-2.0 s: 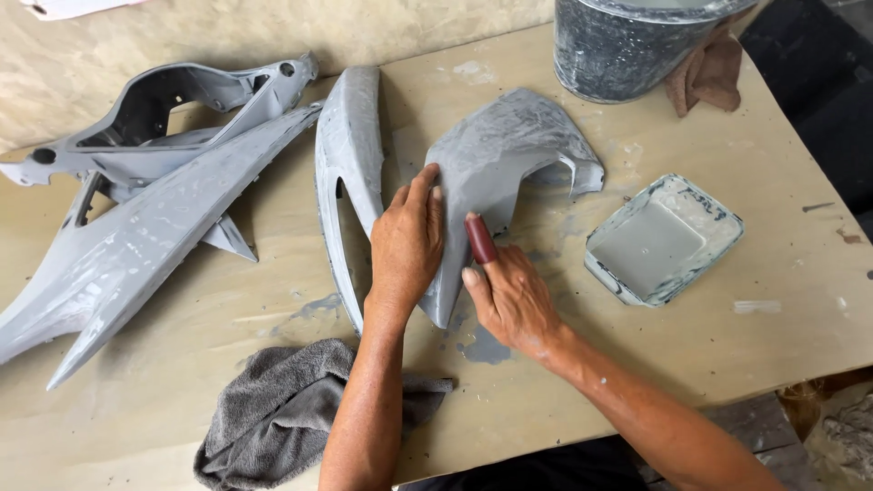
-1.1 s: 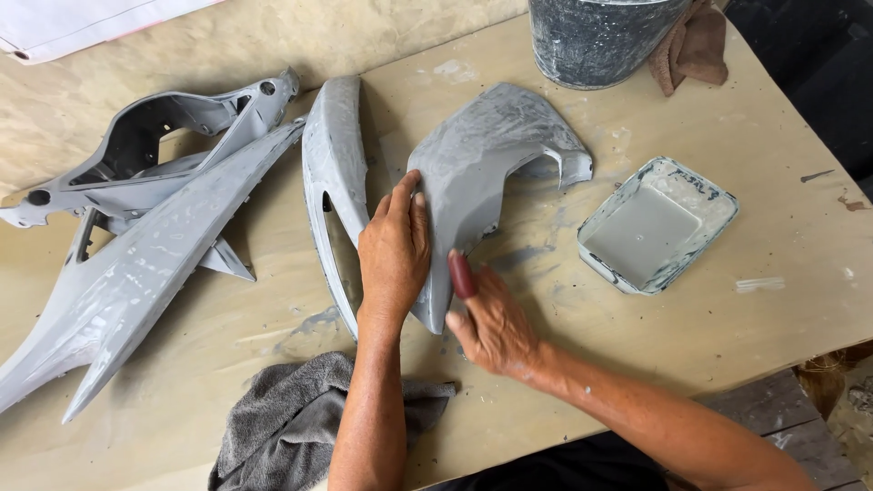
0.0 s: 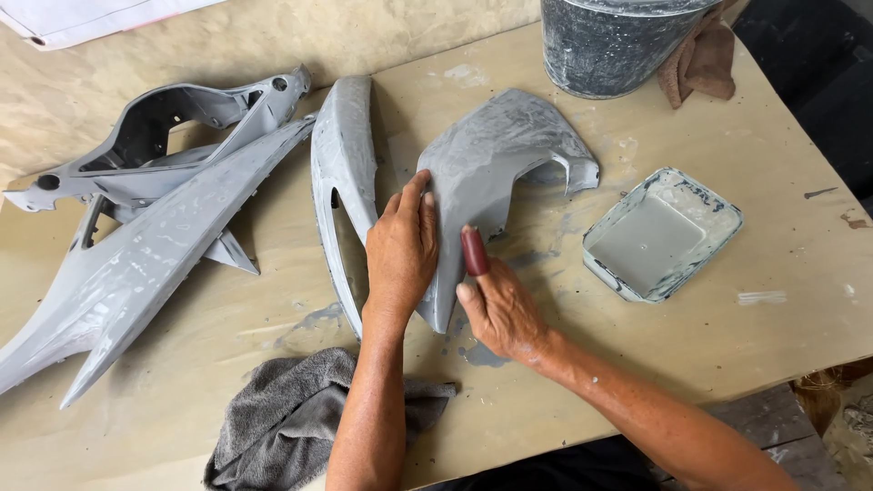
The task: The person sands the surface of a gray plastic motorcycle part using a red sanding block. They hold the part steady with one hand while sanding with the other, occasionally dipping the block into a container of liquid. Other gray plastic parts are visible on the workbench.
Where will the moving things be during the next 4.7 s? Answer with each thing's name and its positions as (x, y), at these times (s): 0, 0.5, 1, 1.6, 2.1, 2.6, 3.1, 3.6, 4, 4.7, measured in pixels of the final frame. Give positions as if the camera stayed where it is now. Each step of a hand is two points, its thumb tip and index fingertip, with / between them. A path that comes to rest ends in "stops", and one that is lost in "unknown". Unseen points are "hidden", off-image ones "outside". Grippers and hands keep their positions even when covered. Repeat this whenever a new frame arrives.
red sanding block: (475, 252) (470, 262) (471, 278) (628, 211) (660, 225) (662, 226) (497, 189) (501, 252) (508, 234) (497, 261)
gray V-shaped motorcycle fairing: (457, 191) (458, 192) (459, 194) (465, 192) (465, 192) (465, 192) (466, 193) (476, 198) stops
left hand: (425, 196)/(427, 175) (428, 199)/(429, 176) (426, 200)/(429, 177) (520, 248)/(513, 197) (655, 274)/(655, 266) (649, 261)/(652, 251) (441, 212)/(434, 180) (449, 213)/(446, 190) stops
right hand: (457, 283)/(459, 238) (454, 298)/(460, 262) (455, 306)/(458, 276) (619, 225)/(635, 253) (664, 244)/(661, 247) (680, 252)/(675, 245) (495, 209)/(490, 208) (493, 287)/(493, 228) (488, 274)/(499, 212) (484, 296)/(477, 240)

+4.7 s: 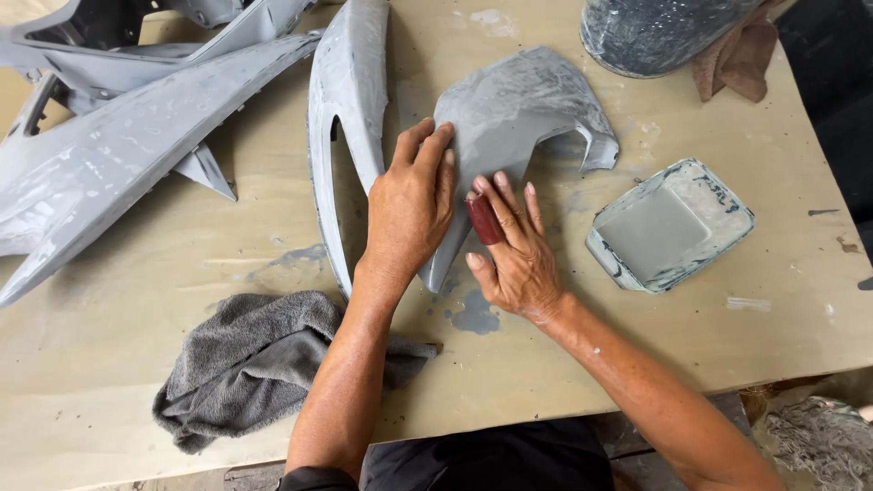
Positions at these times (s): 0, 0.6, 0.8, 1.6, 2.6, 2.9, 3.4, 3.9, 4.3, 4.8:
red sanding block: (486, 221) (478, 240) (460, 285) (536, 181) (511, 188) (538, 184) (520, 187) (532, 174) (528, 176) (543, 174)
left hand: (445, 155)/(449, 131) (441, 151)/(447, 130) (441, 151)/(445, 130) (445, 150)/(451, 126) (474, 162)/(449, 121) (477, 162)/(451, 121) (475, 158)/(454, 124) (486, 159)/(461, 126) stops
right hand: (466, 255)/(468, 194) (466, 274)/(463, 212) (459, 314)/(438, 261) (513, 207)/(531, 156) (488, 213)/(513, 162) (501, 207)/(535, 160) (490, 219)/(516, 169) (512, 205)/(501, 195) (514, 206)/(498, 219) (533, 200)/(511, 214)

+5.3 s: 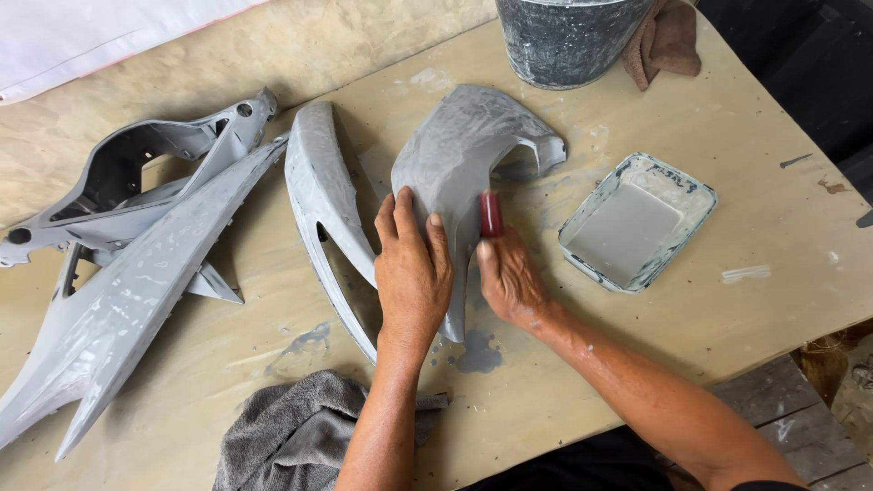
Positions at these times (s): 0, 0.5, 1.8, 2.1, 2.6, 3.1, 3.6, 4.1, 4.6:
red sanding block: (491, 214) (481, 224) (465, 273) (463, 285) (465, 284) (465, 257) (464, 273) (463, 279) (464, 257)
right hand: (484, 241)/(473, 245) (470, 256)/(453, 230) (455, 317)/(445, 259) (454, 335)/(440, 270) (457, 335)/(447, 264) (448, 301)/(444, 245) (449, 320)/(442, 263) (449, 324)/(437, 266) (449, 293)/(436, 249)

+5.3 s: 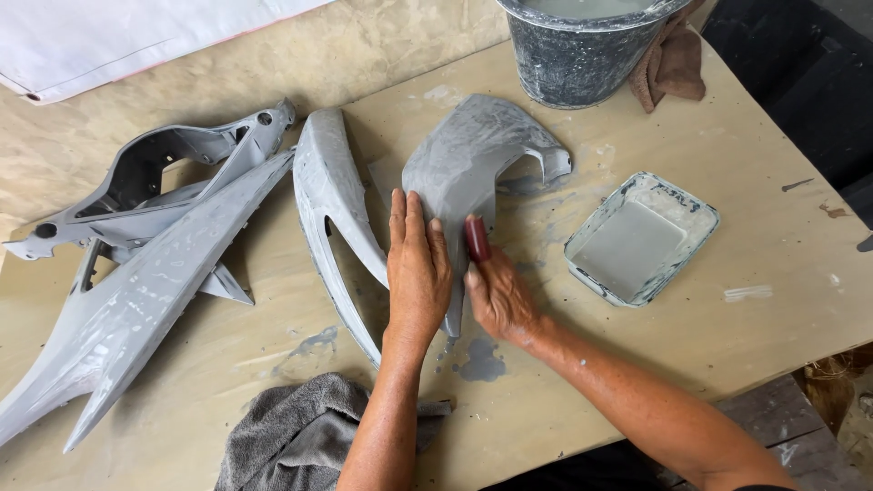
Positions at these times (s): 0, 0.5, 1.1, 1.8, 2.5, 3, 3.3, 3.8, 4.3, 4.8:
red sanding block: (477, 239) (498, 213) (493, 222) (489, 227) (494, 217) (485, 234) (497, 211) (490, 224) (500, 214) (505, 205)
right hand: (473, 271)/(457, 253) (495, 245)/(482, 249) (483, 247)/(474, 254) (480, 242)/(469, 235) (490, 244)/(478, 248) (481, 261)/(468, 255) (494, 239)/(484, 237) (490, 250)/(477, 231) (495, 237)/(487, 229) (507, 220)/(483, 237)

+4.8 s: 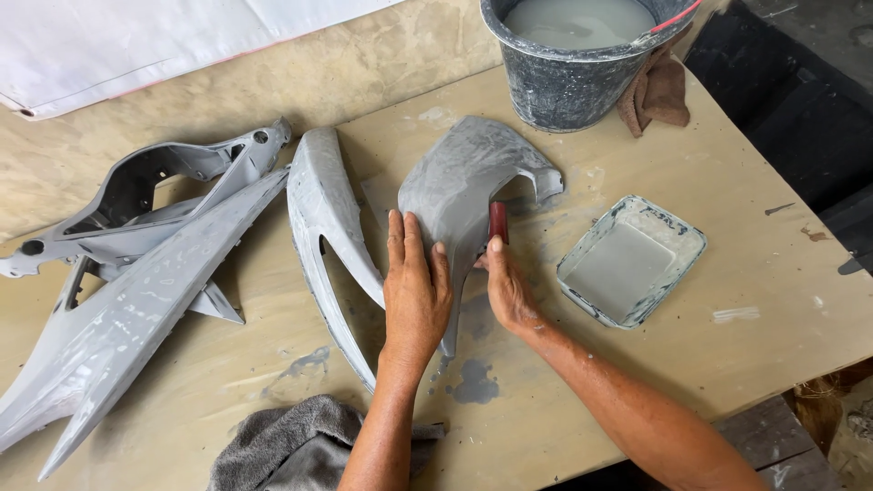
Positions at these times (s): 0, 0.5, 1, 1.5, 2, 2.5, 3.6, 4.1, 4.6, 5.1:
red sanding block: (498, 222) (499, 244) (496, 239) (498, 243) (498, 218) (499, 224) (489, 229) (488, 228) (470, 255) (471, 262)
right hand: (501, 238)/(476, 253) (512, 251)/(483, 245) (517, 241)/(490, 239) (517, 250)/(493, 246) (506, 234)/(472, 268) (502, 242)/(478, 270) (486, 252)/(475, 268) (480, 252)/(471, 267) (472, 287)/(458, 285) (470, 280)/(454, 276)

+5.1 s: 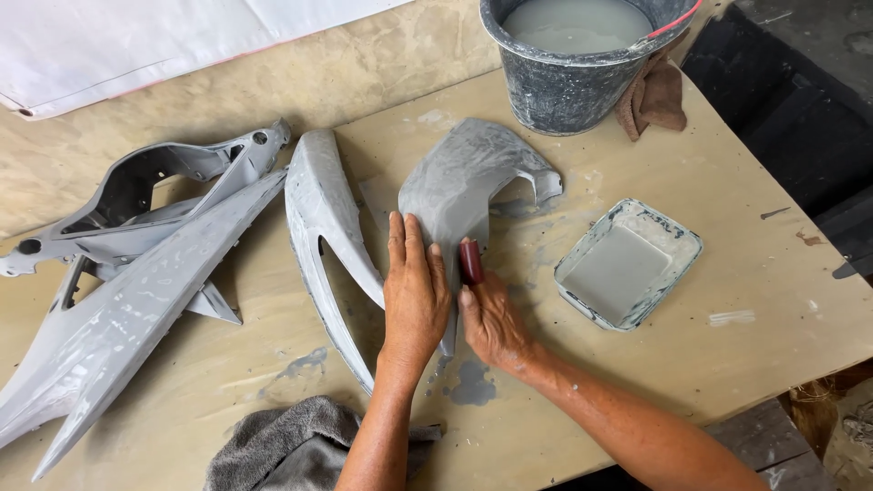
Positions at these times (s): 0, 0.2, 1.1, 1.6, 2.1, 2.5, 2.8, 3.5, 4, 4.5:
red sanding block: (471, 262) (485, 234) (486, 245) (483, 251) (495, 242) (472, 260) (469, 271) (466, 312) (469, 288) (475, 264)
right hand: (470, 280)/(453, 277) (485, 262)/(469, 267) (477, 272)/(465, 287) (476, 277)/(463, 275) (485, 265)/(476, 267) (464, 280)/(450, 280) (461, 293)/(449, 257) (455, 355)/(450, 303) (461, 318)/(455, 269) (469, 292)/(455, 278)

